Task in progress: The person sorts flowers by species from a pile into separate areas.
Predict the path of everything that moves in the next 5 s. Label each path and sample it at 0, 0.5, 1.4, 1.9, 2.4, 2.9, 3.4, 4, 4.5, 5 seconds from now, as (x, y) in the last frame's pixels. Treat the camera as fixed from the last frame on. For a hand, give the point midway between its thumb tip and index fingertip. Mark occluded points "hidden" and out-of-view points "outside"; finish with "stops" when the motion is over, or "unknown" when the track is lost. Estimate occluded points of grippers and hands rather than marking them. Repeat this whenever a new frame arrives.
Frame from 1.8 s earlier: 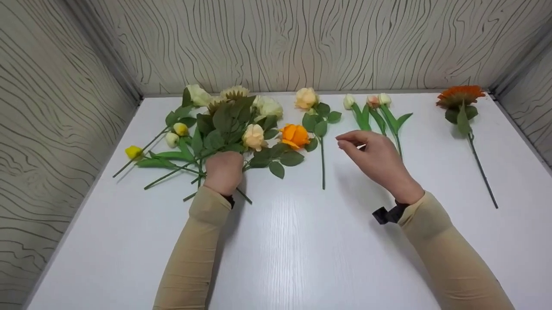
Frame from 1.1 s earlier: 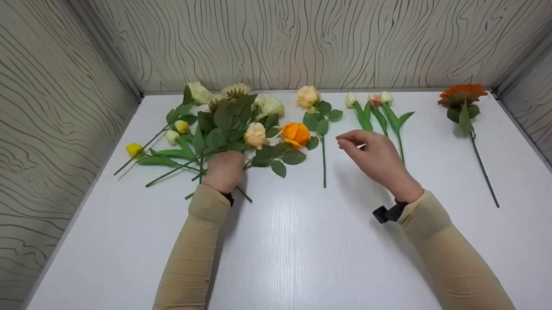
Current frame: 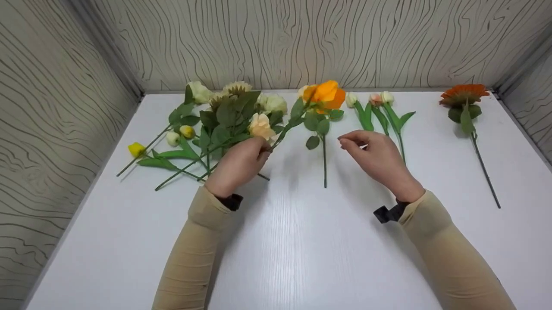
orange rose: (289, 126) (324, 127) (338, 123) (332, 122) (339, 115) (316, 123) (320, 130) stops
left hand: (276, 159) (319, 165) (331, 187) (328, 183) (328, 184) (305, 164) (266, 138) (229, 146) (196, 177) (196, 176)
right hand: (346, 149) (329, 154) (339, 144) (331, 155) (339, 141) (322, 144) (325, 156) (344, 145) (327, 170) (328, 170)

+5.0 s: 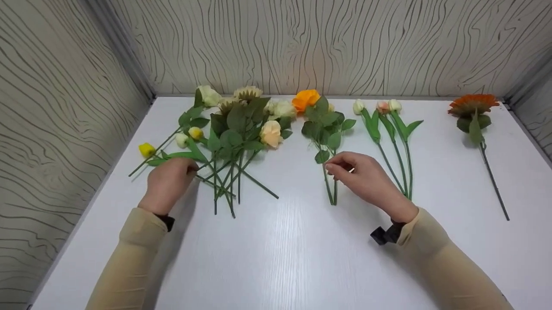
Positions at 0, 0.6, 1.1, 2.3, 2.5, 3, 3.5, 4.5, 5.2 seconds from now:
peach rose: (228, 153) (316, 114) (354, 124) (347, 124) (332, 130) (327, 142) stops
left hand: (203, 178) (305, 163) (345, 181) (320, 154) (302, 142) (290, 135) (266, 125) (246, 169) (259, 161)
right hand: (333, 175) (344, 157) (352, 153) (353, 140) (340, 143) (332, 157) (337, 154) (358, 157) (358, 156)

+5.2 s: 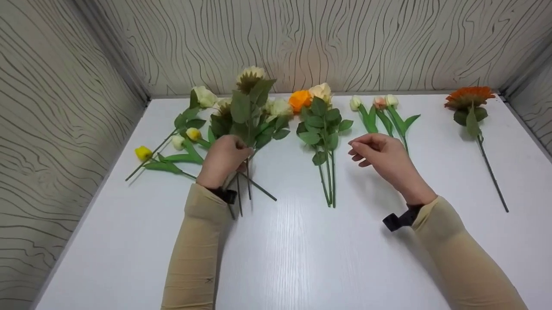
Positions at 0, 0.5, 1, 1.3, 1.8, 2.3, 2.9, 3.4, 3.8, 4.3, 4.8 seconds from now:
cream sunflower: (248, 127) (320, 136) (350, 143) (349, 141) (352, 135) (450, 126) (462, 141) stops
cream sunflower: (227, 126) (227, 126) (227, 126) (227, 126) (227, 126) (227, 126) (227, 126) (227, 126) (227, 126) (239, 148) (239, 138)
left hand: (257, 161) (320, 180) (339, 198) (342, 196) (348, 196) (375, 223) (372, 225) (330, 189) (244, 174) (242, 181) (238, 168)
right hand: (357, 153) (348, 154) (352, 152) (350, 150) (354, 150) (454, 141) (472, 156) (462, 141) (386, 149) (300, 188) (311, 175)

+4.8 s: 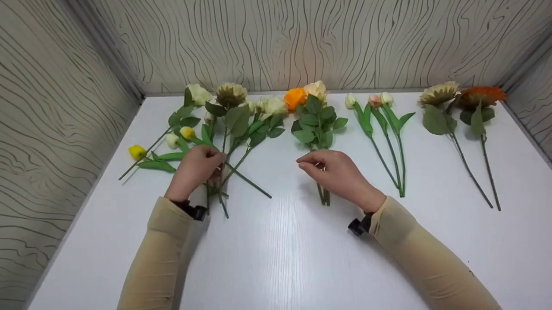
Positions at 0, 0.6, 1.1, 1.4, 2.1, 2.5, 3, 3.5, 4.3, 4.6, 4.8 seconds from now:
cream sunflower: (225, 138) (330, 125) (343, 121) (341, 120) (377, 114) (480, 110) (478, 134) stops
left hand: (232, 167) (327, 165) (339, 189) (338, 188) (370, 205) (400, 230) (396, 231) (386, 220) (245, 169) (242, 172) (240, 171)
right hand: (305, 173) (331, 143) (344, 135) (343, 134) (383, 129) (481, 125) (481, 150) (490, 136) (331, 171) (312, 174) (315, 173)

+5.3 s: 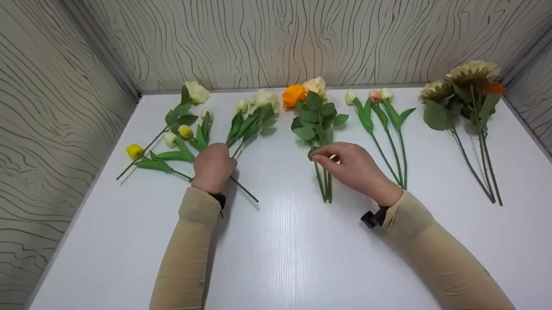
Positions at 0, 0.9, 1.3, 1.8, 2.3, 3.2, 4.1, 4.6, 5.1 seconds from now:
white rose: (246, 138) (233, 124) (268, 119) (322, 134) (328, 130) (326, 131) (289, 127) (289, 134) (286, 139)
left hand: (235, 171) (241, 152) (274, 155) (321, 181) (326, 188) (326, 184) (299, 163) (299, 171) (293, 167)
right hand: (319, 166) (321, 164) (325, 155) (326, 153) (331, 149) (328, 150) (338, 139) (337, 140) (334, 142)

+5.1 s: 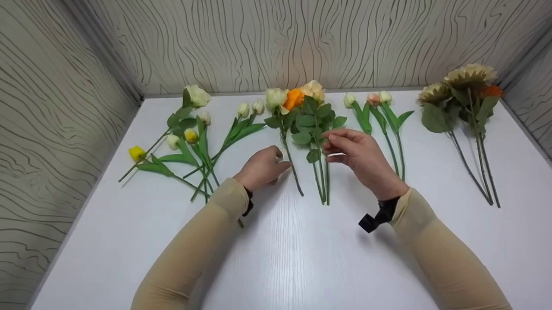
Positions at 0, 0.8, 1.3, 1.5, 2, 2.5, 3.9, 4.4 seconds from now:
yellow and white tulip: (209, 167) (209, 168) (206, 166) (206, 159) (270, 125) (291, 119) (385, 134) (383, 135)
left hand: (292, 170) (219, 181) (217, 181) (217, 175) (282, 141) (306, 138) (385, 219) (381, 215)
right hand: (332, 145) (301, 177) (305, 174) (305, 174) (306, 172) (310, 171) (399, 165) (398, 162)

